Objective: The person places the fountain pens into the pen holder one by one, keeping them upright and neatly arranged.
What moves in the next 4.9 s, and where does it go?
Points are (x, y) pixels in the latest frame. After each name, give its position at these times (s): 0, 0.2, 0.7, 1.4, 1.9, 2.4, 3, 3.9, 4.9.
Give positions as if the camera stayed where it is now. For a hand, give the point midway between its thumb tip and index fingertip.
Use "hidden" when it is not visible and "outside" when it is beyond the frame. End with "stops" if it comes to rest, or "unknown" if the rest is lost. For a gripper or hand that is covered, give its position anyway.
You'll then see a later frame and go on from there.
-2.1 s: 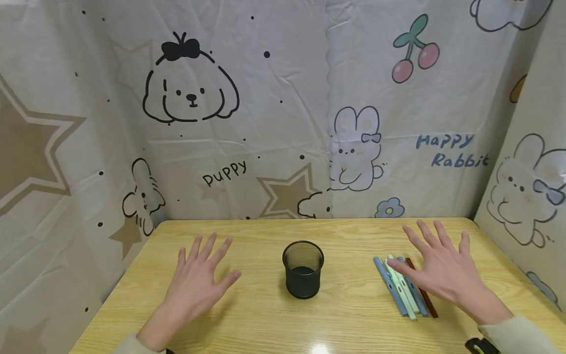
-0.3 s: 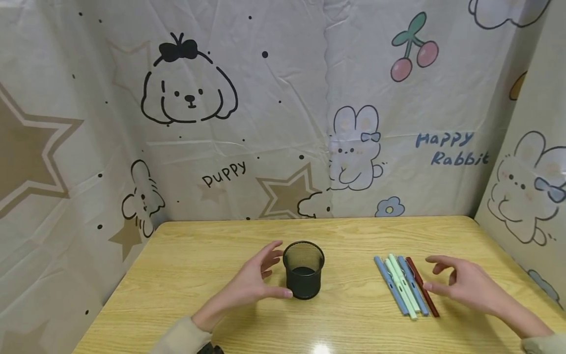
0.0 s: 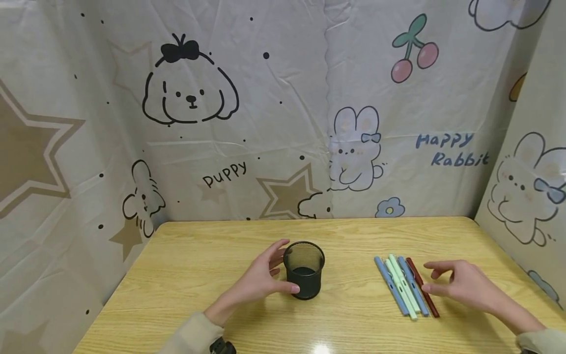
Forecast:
dark red fountain pen: (422, 286) (422, 286) (422, 286) (422, 287) (422, 287) (430, 285) (435, 285) stops
right hand: (418, 272) (418, 273) (417, 275) (416, 278) (416, 278) (423, 279) (426, 280) stops

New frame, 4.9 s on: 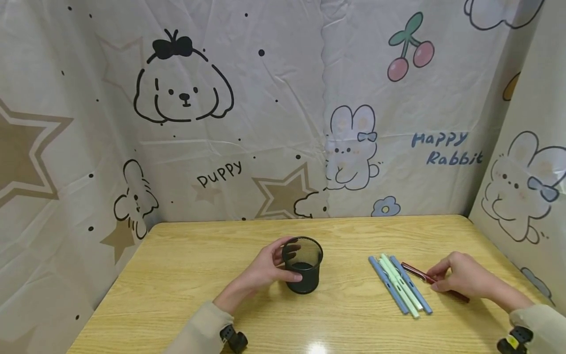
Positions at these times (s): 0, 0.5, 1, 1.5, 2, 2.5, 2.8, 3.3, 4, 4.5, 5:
dark red fountain pen: (434, 281) (437, 280) (431, 274) (415, 268) (394, 255) (375, 247) (366, 244) (351, 238) (335, 230) (323, 225) (311, 226)
right hand: (424, 278) (426, 276) (422, 270) (407, 265) (386, 252) (370, 245) (360, 241) (347, 237) (331, 231) (320, 226) (307, 227)

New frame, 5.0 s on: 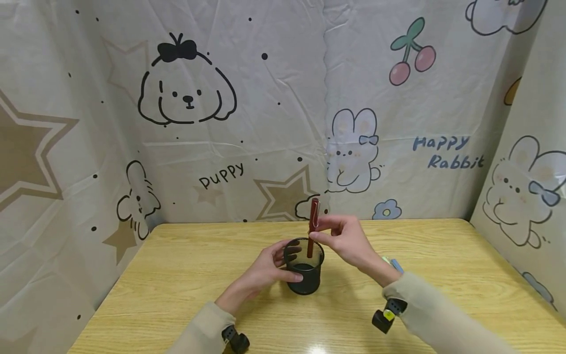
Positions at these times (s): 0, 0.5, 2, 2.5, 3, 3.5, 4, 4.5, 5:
dark red fountain pen: (312, 228) (306, 235) (297, 254) stops
right hand: (308, 229) (303, 235) (304, 238) (343, 231) (371, 238) (390, 244) (400, 254) (406, 268) (408, 277)

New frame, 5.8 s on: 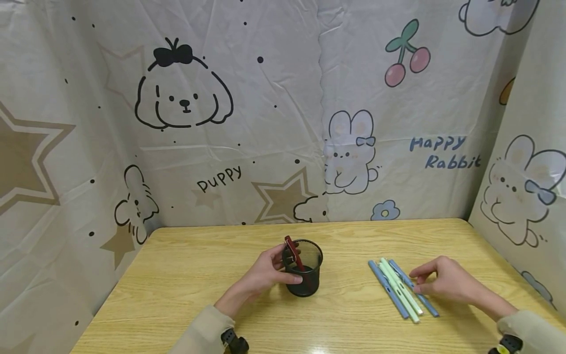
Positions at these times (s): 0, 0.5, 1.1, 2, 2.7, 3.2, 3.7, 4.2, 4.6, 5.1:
blue fountain pen: (414, 288) (415, 287) (420, 287) (420, 286) (424, 288) (426, 289) (428, 287) (427, 281) (416, 276) (397, 265)
right hand: (407, 280) (407, 281) (413, 281) (413, 283) (412, 283) (413, 284) (415, 284) (416, 277) (405, 272) (388, 260)

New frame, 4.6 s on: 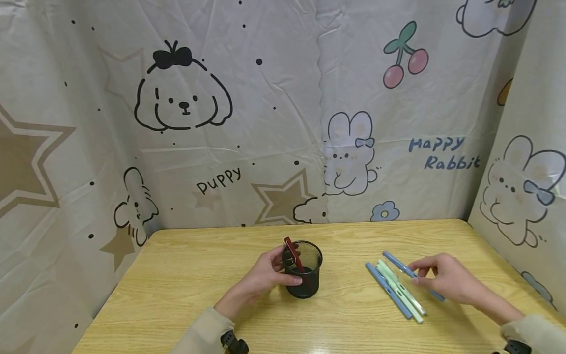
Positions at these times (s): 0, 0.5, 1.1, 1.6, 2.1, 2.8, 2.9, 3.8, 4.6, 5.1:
blue fountain pen: (413, 275) (395, 264) (374, 254) (355, 247) (341, 244) (328, 236) (326, 235) (316, 233) (309, 242) (307, 245)
right hand: (405, 273) (387, 261) (367, 250) (350, 245) (337, 243) (324, 237) (323, 235) (311, 233) (306, 242) (304, 244)

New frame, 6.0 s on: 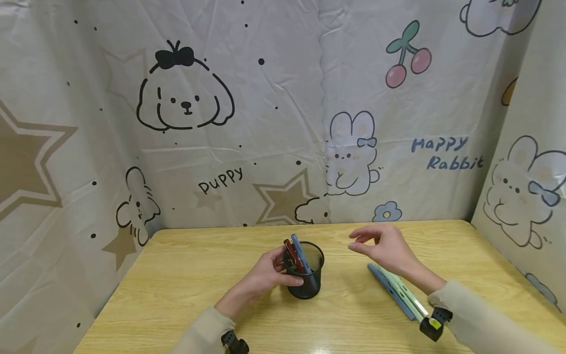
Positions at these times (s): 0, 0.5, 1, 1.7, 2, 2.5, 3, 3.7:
pale green fountain pen: (403, 287) (403, 287) (403, 287) (403, 287) (403, 287) (418, 286) stops
right hand: (347, 240) (382, 250) (400, 257) (406, 273) (403, 280) (402, 287) stops

